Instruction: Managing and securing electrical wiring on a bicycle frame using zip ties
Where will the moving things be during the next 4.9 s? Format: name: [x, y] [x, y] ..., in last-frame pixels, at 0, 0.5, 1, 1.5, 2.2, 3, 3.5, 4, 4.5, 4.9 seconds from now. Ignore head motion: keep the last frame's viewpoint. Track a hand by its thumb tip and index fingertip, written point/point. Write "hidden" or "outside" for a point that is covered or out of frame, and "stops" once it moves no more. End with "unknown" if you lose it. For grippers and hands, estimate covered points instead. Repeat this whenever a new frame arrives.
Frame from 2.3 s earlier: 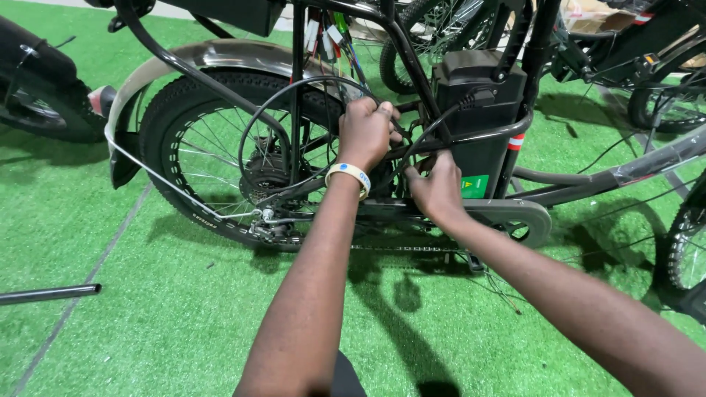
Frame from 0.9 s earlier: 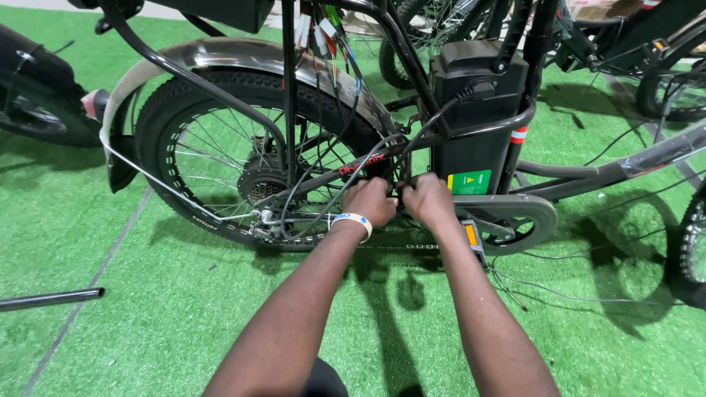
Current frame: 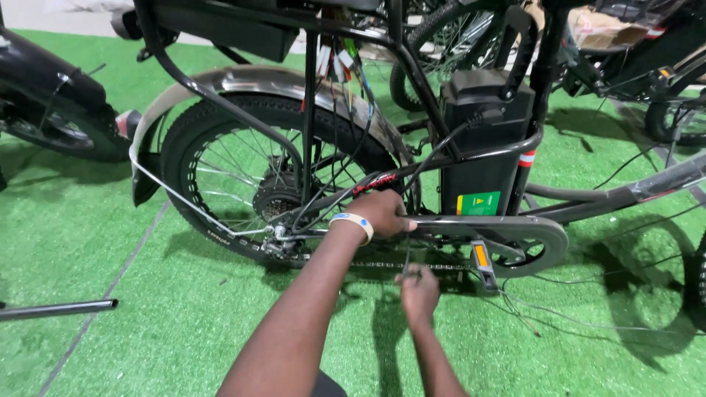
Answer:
black cable with socket connector: [408, 254] [396, 292] [429, 264] [436, 273] stops
black motor cable with plug: [309, 235] [336, 238] [354, 240] [372, 251] [371, 252] stops
left hand: [413, 224]/[405, 224] [416, 162]/[397, 170] [383, 253]/[368, 255] [383, 252]/[390, 254] [393, 257]/[391, 255] stops
right hand: [404, 277]/[401, 273] [394, 296]/[388, 295] [421, 255]/[416, 257] [426, 270]/[426, 271] [424, 268]/[426, 265] [429, 267]/[428, 262] [425, 276]/[429, 262] stops

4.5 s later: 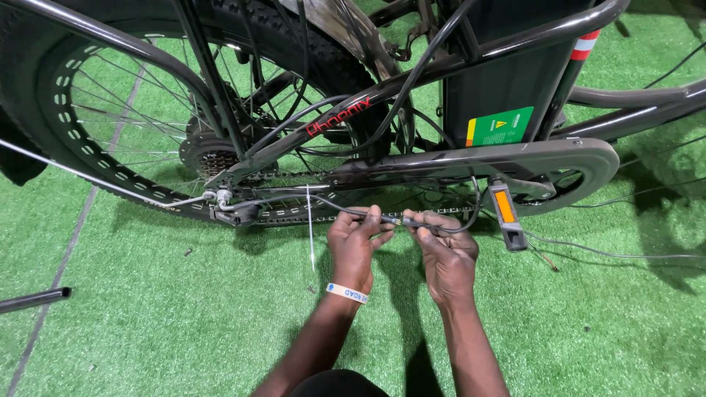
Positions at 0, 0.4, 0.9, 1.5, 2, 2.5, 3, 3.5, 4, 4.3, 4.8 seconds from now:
black cable with socket connector: [438, 228] [435, 229] [430, 229] [430, 230] [427, 232] [429, 234] [427, 236] [427, 239] [429, 235] [428, 238] [428, 241]
right hand: [420, 231]/[426, 218] [417, 231]/[423, 221] [412, 233]/[416, 218] [410, 235]/[411, 221] [410, 236]/[410, 222] [409, 235]/[409, 224] [407, 236]/[403, 222] [407, 238]/[404, 233] stops

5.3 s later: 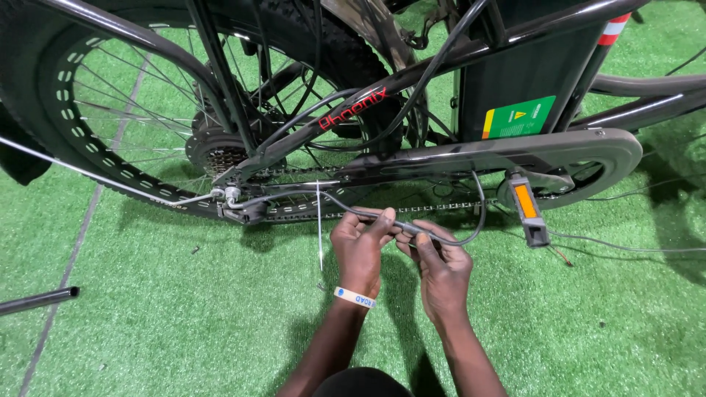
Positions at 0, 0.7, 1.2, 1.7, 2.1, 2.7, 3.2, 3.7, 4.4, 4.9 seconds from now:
black cable with socket connector: [439, 239] [442, 230] [429, 225] [416, 221] [399, 217] [397, 222] [392, 220] [398, 221] [401, 229] [446, 236]
left hand: [390, 213]/[387, 213] [389, 207]/[388, 209] [386, 211]/[384, 219] [382, 220]/[377, 225] [366, 219]/[379, 224] [364, 224]/[369, 234] [364, 224]/[369, 236] [369, 230]/[375, 235] [374, 230]/[389, 227] [396, 227]/[406, 213]
right hand: [419, 239]/[416, 223] [424, 239]/[413, 241] [427, 229]/[421, 228] [418, 229]/[411, 229] [417, 224]/[402, 232] [416, 233]/[414, 238] [411, 233]/[407, 236] [421, 231]/[400, 225] [409, 262]/[400, 235] [508, 187]/[528, 172]

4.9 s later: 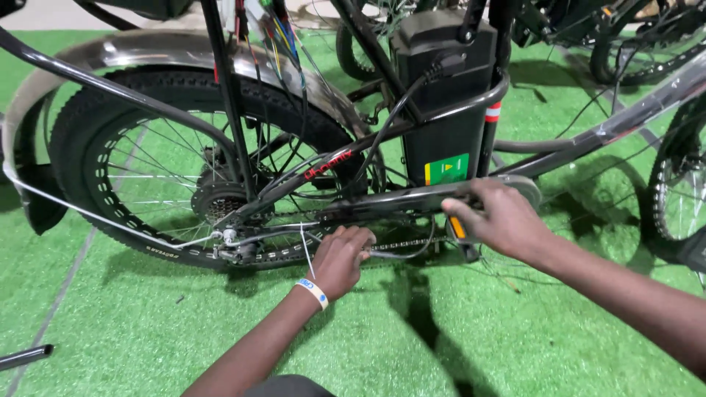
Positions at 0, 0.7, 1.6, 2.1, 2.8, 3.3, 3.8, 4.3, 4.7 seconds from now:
black cable with socket connector: [403, 256] [401, 151] [235, 88] [357, 116] [300, 144] [289, 137] stops
black motor cable with plug: [347, 243] [348, 182] [151, 123] [239, 207] [259, 254] [327, 278] stops
left hand: [366, 256]/[373, 244] [385, 162]/[377, 148] [167, 92]/[150, 73] [360, 129]/[349, 71] [362, 133]/[358, 134] [460, 84]/[450, 11] [424, 68]/[406, 54] [454, 61]/[412, 51] [478, 61]/[428, 38]
right hand: [440, 215]/[455, 205] [414, 164]/[420, 169] [409, 184]/[401, 163] [427, 193]/[418, 174] [453, 120]/[469, 91] [469, 67]/[498, 50] [467, 66]/[486, 70] [487, 118]/[498, 85] [509, 197]/[516, 170]

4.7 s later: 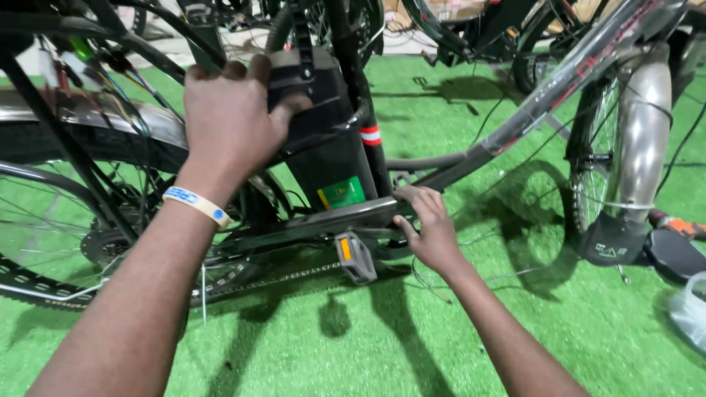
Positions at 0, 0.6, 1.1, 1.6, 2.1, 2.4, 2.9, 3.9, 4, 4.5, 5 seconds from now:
pedal with orange reflector and crank: [354, 257] [346, 257] [348, 291] [416, 284] [443, 274] [468, 236] [430, 250] [346, 280] stops
left hand: [310, 98]/[261, 80] [306, 99]/[261, 44] unknown
right hand: [391, 218]/[395, 192] [351, 252]/[361, 252] [342, 288]/[356, 274] [407, 291]/[414, 279] [427, 269]/[439, 267] [447, 236]/[470, 220] [352, 249]/[363, 236] [436, 173]/[448, 154] [423, 176]/[429, 152] [442, 158]/[445, 161] [425, 136]/[430, 164]

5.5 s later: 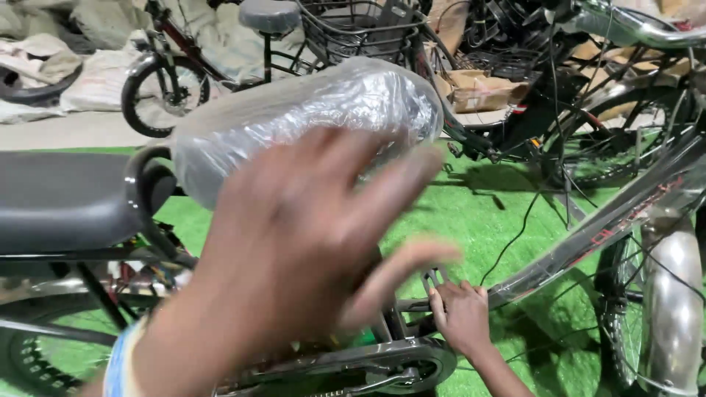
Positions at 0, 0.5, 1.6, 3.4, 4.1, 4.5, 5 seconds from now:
dark Phoenix electric bicycle: [370, 325] [370, 325] [370, 325] [397, 298] [410, 285] [410, 284] [397, 291]
left hand: [462, 245]/[426, 151] [451, 159]/[438, 80] [493, 73]/[468, 38] [500, 18]/[463, 19] outside [513, 7]/outside [500, 34]/[443, 50]
right hand: [435, 293]/[438, 295] [427, 296]/[434, 302] outside outside outside outside outside

